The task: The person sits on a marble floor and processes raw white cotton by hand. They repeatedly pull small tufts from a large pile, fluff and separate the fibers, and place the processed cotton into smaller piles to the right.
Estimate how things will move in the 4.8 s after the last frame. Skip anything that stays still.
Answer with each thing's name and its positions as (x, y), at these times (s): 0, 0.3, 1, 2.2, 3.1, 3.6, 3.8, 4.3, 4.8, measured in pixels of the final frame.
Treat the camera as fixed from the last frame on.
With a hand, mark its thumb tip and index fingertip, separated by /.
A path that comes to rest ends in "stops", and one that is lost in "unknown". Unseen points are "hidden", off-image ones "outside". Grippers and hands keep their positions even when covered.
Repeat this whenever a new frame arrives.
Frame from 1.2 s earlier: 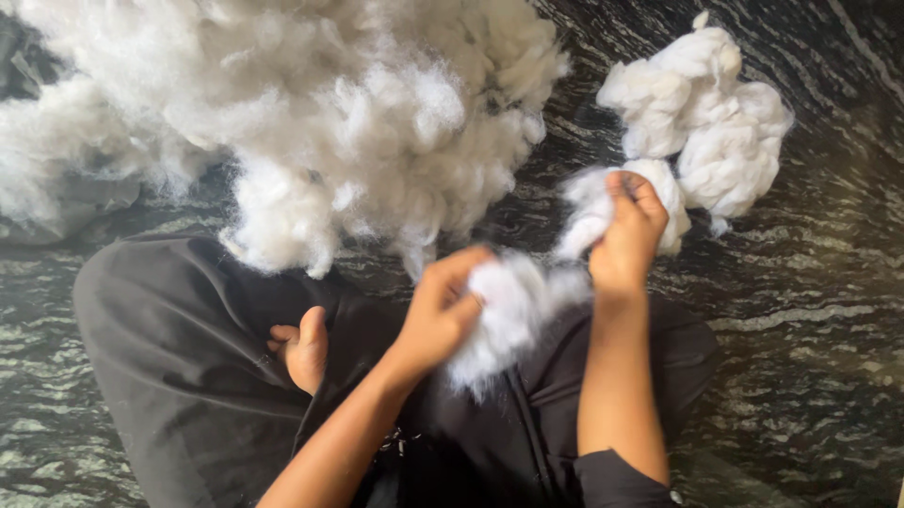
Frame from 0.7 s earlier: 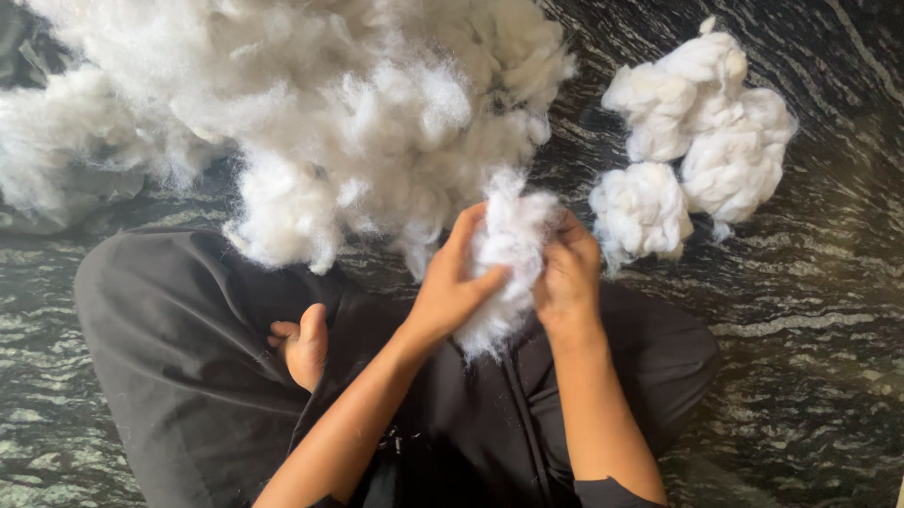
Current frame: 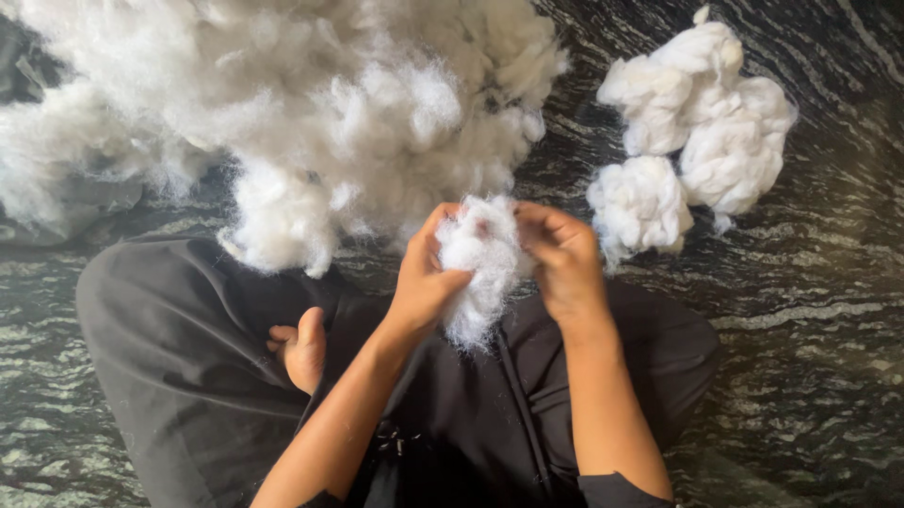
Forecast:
white cotton tuft: (482, 265) (489, 258) (503, 280) (473, 259) (473, 402) (401, 316) (412, 268) (446, 199) (439, 238)
left hand: (472, 273)/(480, 222) (487, 262)/(480, 231) (502, 277)/(496, 249) (459, 255)/(458, 221) (477, 390)/(493, 341) (347, 294)/(374, 236) (348, 247)/(366, 202) (389, 225)/(398, 183) (428, 252)/(430, 216)
right hand: (517, 235)/(516, 211) (509, 249)/(503, 227) (555, 225)/(547, 209) (516, 242)/(502, 205) (664, 260)/(685, 251) (528, 372)/(504, 323) (450, 330)/(442, 275) (527, 191)/(520, 143) (587, 130)/(594, 103)

